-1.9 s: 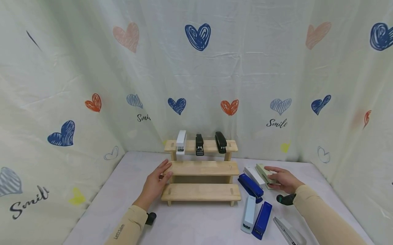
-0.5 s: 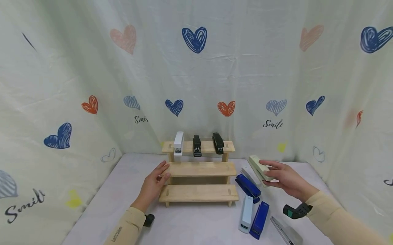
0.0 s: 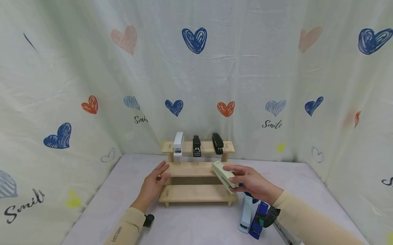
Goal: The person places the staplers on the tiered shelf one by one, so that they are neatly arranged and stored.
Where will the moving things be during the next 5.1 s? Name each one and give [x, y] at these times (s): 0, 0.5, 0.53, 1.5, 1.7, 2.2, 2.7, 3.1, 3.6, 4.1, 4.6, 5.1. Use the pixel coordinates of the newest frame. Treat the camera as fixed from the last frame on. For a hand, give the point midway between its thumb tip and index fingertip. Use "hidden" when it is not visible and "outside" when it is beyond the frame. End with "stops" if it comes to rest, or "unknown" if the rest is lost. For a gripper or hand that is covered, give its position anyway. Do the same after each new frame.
pale green stapler: [225, 176] [194, 175] [192, 174] [180, 170] stops
right hand: [225, 174] [191, 173] [189, 172] [176, 169] [175, 169] [174, 167] [173, 168] [182, 169] [234, 172] [257, 174] [253, 178] [251, 179]

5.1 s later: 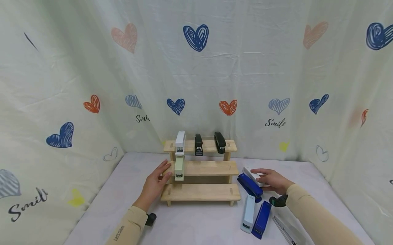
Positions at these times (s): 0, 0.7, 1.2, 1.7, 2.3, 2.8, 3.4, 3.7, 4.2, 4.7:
white stapler: [253, 176] [253, 176] [253, 176] [259, 175] [270, 175] [265, 172] [233, 174] [218, 172] [204, 171] [200, 170]
right hand: [254, 178] [253, 178] [254, 178] [260, 176] [271, 174] [266, 171] [233, 172] [216, 169] [201, 167] [196, 168]

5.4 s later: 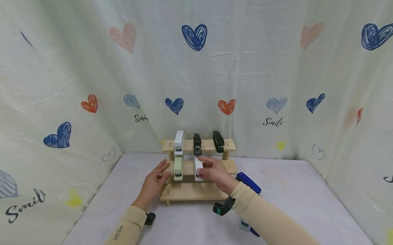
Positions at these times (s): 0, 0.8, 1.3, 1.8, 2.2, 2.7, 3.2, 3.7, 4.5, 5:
right hand: [195, 166] [195, 165] [198, 165] [237, 170] [252, 181] [249, 185] [249, 186] [249, 186] [249, 186] [253, 183]

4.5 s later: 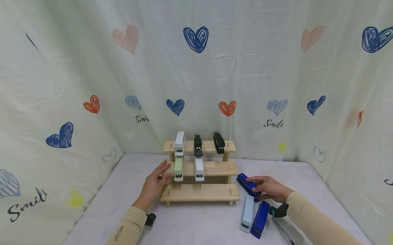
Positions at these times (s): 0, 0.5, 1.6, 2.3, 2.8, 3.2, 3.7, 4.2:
dark blue stapler: [249, 186] [254, 183] [250, 172] [227, 169] [224, 168] stops
right hand: [249, 188] [254, 184] [250, 171] [226, 168] [224, 166] [223, 164] [223, 164] [238, 170]

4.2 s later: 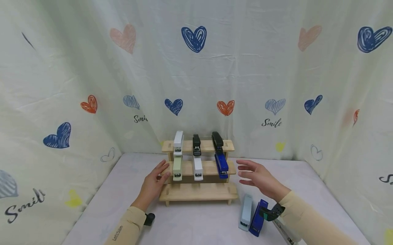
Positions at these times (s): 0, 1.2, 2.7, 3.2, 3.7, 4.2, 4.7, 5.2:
grey stapler: [285, 232] [285, 229] [285, 228] [286, 225] [279, 205] [245, 202] [206, 202] [186, 198]
right hand: [237, 169] [280, 221] [286, 227] [290, 223] [281, 204] [244, 199] [203, 201] [182, 196]

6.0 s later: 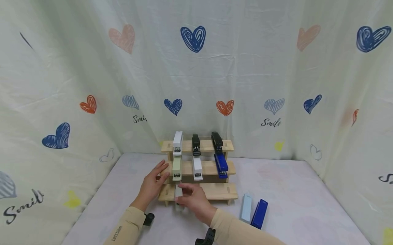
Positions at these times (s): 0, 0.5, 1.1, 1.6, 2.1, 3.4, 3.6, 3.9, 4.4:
right hand: [173, 195] [173, 194] [173, 193] [172, 193] [173, 193] [266, 197] [267, 203] [261, 205] [258, 208]

